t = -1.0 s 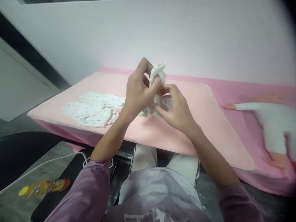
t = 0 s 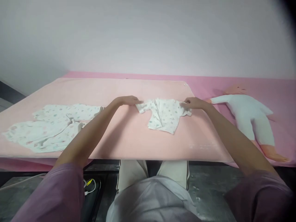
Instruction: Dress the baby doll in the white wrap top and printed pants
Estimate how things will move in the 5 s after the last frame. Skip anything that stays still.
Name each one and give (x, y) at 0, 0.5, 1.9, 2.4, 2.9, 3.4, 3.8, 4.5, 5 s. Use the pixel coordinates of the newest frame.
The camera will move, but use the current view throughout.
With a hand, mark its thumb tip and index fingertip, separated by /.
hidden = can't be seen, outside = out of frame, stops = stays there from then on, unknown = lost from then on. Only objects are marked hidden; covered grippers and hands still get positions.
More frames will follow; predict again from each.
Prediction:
white printed wrap top: (164, 114) (160, 108) (158, 106) (158, 106) (155, 106) (157, 108) (160, 106) (155, 108) (158, 109)
left hand: (144, 104)/(139, 105) (135, 95)/(132, 93) (154, 100)/(155, 97) (159, 104)/(154, 102) (141, 93)/(140, 95) (161, 100)/(158, 98) (165, 100)/(162, 99) (174, 113)/(173, 103) unknown
right hand: (180, 105)/(185, 104) (181, 98)/(186, 96) (155, 115)/(160, 118) (155, 117)/(159, 119) (133, 116)/(130, 115) (160, 117)/(165, 118) (160, 118)/(163, 119) (182, 134)/(176, 123) (168, 190)/(171, 194)

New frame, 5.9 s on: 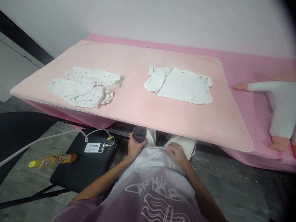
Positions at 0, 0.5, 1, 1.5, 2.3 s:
left hand: (146, 139)/(136, 132) (148, 132)/(137, 126) (149, 131)/(139, 126) stops
right hand: (167, 148)/(170, 155) (162, 141)/(157, 143) (156, 136)/(149, 129) (154, 135)/(148, 129) (153, 134)/(148, 128)

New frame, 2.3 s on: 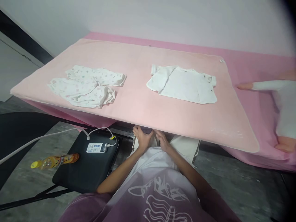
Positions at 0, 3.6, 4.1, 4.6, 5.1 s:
white printed wrap top: (182, 84) (182, 84) (182, 84) (182, 84) (173, 84)
baby doll: (288, 100) (220, 77) (197, 82) stops
left hand: (152, 130)/(142, 124) (187, 66)/(187, 60) (169, 72)/(170, 69) (174, 78)/(172, 76) (170, 81)/(166, 75)
right hand: (156, 134)/(151, 128) (239, 75)/(256, 68) (213, 81)/(221, 79) (184, 72)/(183, 64) (177, 71)/(178, 64)

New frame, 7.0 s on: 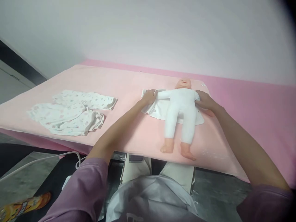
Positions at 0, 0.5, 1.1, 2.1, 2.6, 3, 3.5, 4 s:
white printed wrap top: (163, 108) (180, 108) (158, 94) (168, 94) (173, 104) (170, 104) (168, 107) (170, 105)
baby doll: (182, 106) (165, 102) (166, 103) (167, 102) (168, 102) stops
left hand: (158, 90)/(158, 92) (160, 85)/(161, 86) (193, 99)/(190, 96) (189, 84)/(191, 85) (148, 100)/(148, 92) (153, 98)/(149, 90) (147, 104)/(144, 105) (150, 96)/(148, 97)
right hand: (193, 102)/(192, 98) (177, 97)/(177, 92) (182, 106)/(183, 109) (183, 95)/(183, 99) (188, 110)/(188, 103) (193, 104)/(194, 104) (186, 112)/(190, 113) (195, 102)/(195, 111)

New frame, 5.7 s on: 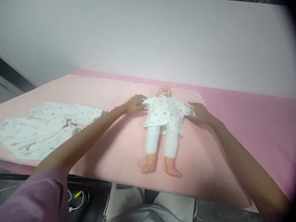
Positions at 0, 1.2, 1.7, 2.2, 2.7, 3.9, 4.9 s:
left hand: (148, 105)/(148, 100) (142, 129)/(142, 128) (144, 129)/(140, 128) (143, 129)/(142, 127) (162, 98)/(164, 95) (126, 112)/(124, 113) (135, 110)/(135, 104)
right hand: (186, 115)/(187, 104) (174, 129)/(179, 129) (183, 134)/(188, 133) (182, 134)/(180, 135) (169, 94)/(169, 95) unknown

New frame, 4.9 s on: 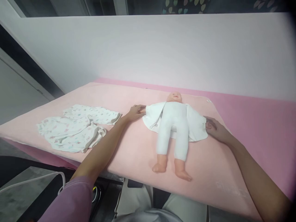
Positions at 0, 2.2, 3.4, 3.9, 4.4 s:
black smartphone: (135, 184) (149, 185) (160, 184) (161, 184) (161, 186)
left hand: (146, 113)/(146, 108) (143, 175)/(148, 170) (158, 175)/(165, 178) (157, 177)/(164, 177) (161, 185)/(163, 173)
right hand: (204, 127)/(204, 116) (148, 195)/(147, 175) (161, 191)/(164, 176) (160, 192)/(164, 176) (168, 185)/(165, 176)

